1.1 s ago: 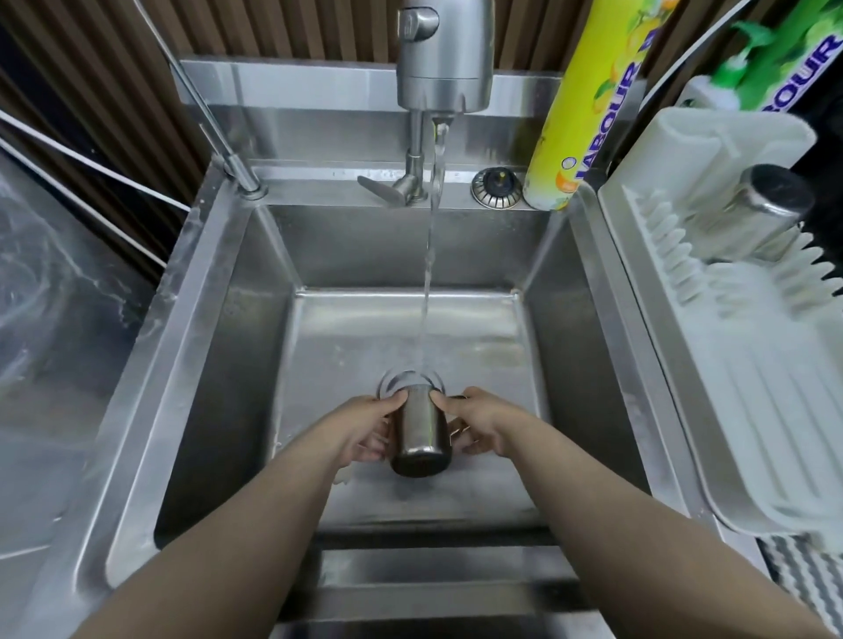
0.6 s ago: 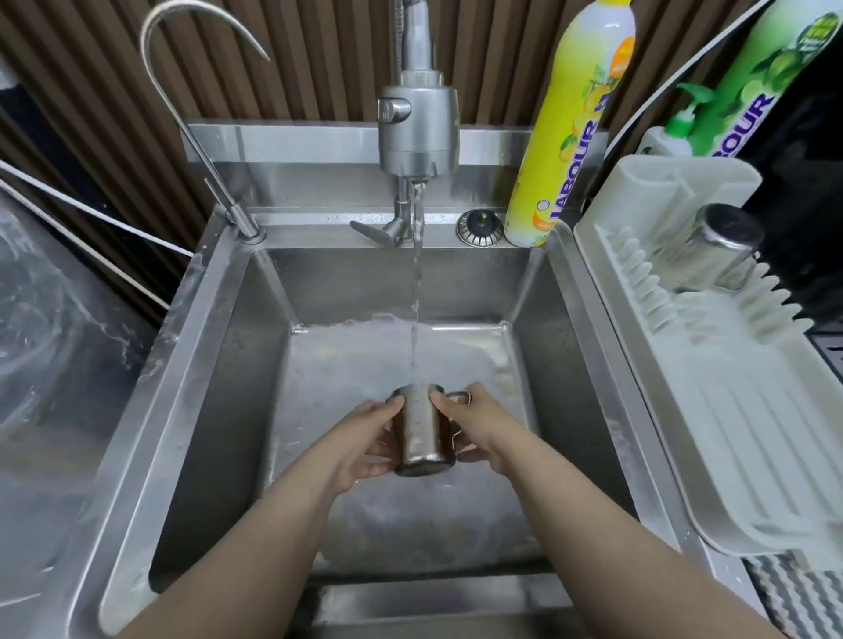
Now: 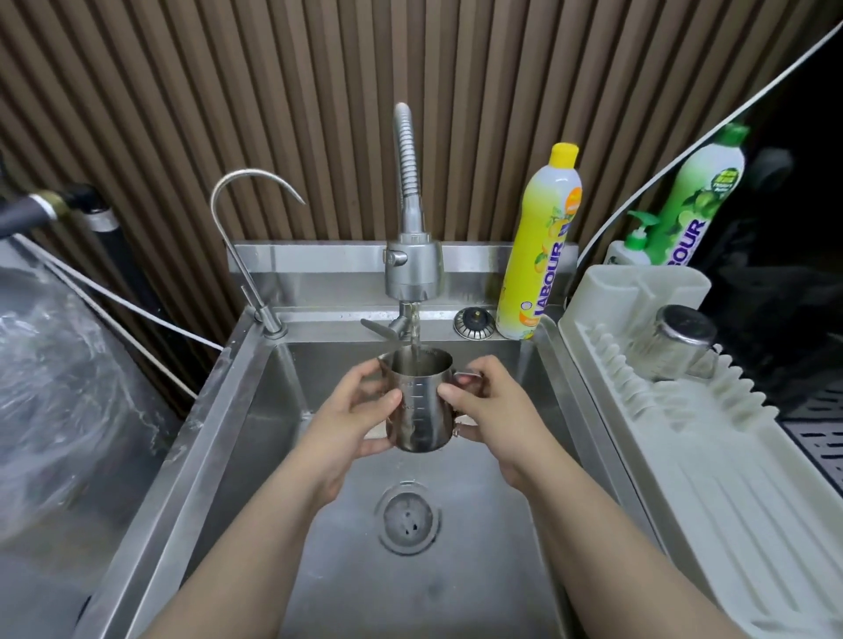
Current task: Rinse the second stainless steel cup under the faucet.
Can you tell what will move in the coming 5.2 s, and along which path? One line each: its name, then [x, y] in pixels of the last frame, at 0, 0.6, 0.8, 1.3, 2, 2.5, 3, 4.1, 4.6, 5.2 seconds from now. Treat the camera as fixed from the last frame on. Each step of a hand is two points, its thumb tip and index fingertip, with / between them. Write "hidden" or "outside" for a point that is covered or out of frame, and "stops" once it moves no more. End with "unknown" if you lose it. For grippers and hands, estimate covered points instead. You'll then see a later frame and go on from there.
stainless steel cup with handle: [420, 399] [414, 356] [414, 356] [415, 358] [413, 355] [412, 355] [415, 357] [426, 401] [399, 378] [421, 353]
left hand: [397, 392]/[394, 361] [394, 359]/[385, 325] [394, 358]/[384, 325] [399, 360]/[387, 329] [402, 359]/[388, 328] [399, 360]/[385, 329] [401, 365]/[388, 331] [404, 376]/[396, 376] [398, 365]/[383, 334] [419, 365]/[401, 324]
right hand: [440, 388]/[459, 384] [434, 357]/[450, 341] [434, 358]/[448, 340] [434, 360]/[448, 342] [431, 356]/[446, 338] [432, 355]/[444, 340] [433, 357]/[447, 343] [427, 365]/[469, 365] [424, 374]/[457, 375] [437, 374]/[458, 365]

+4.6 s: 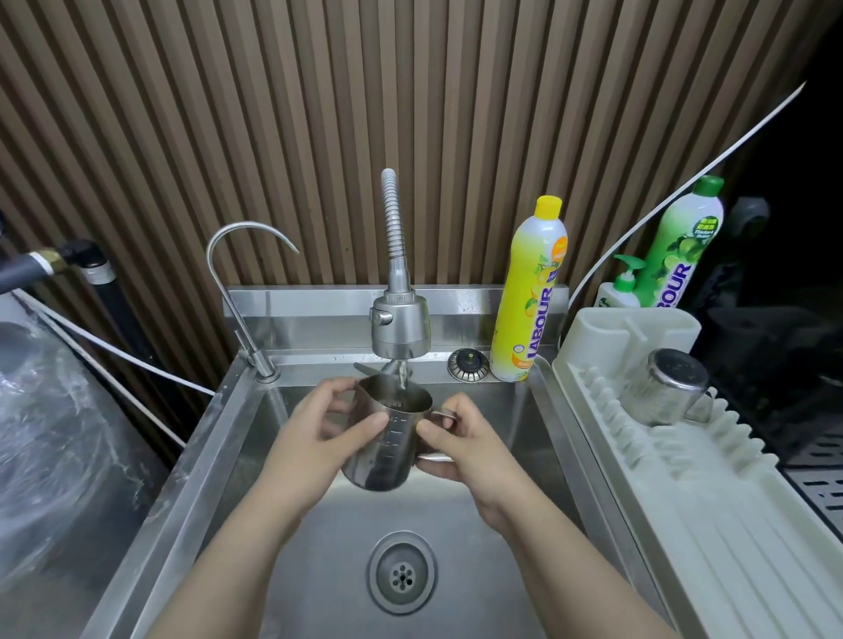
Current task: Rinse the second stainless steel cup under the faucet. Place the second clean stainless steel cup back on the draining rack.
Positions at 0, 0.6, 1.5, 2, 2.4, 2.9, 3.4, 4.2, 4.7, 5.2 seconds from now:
stainless steel cup with handle: [387, 433] [410, 407] [396, 415] [430, 430] [393, 444] [402, 512] [467, 517] [697, 440] [704, 442] [704, 442]
left hand: [386, 422]/[372, 387] [408, 421]/[389, 377] [397, 416]/[375, 373] [416, 447]/[399, 423] [391, 424]/[360, 403] [387, 501]/[387, 491] [446, 529]/[447, 501] [688, 403]/[681, 412] [516, 559]/[513, 564] [351, 421]/[360, 422]
right hand: [413, 428]/[447, 429] [426, 429]/[447, 418] [421, 426]/[449, 415] [435, 430]/[469, 408] [416, 426]/[451, 414] [415, 476]/[429, 490] [485, 492]/[481, 506] [742, 432]/[730, 430] [569, 500]/[576, 505] [448, 439]/[441, 437]

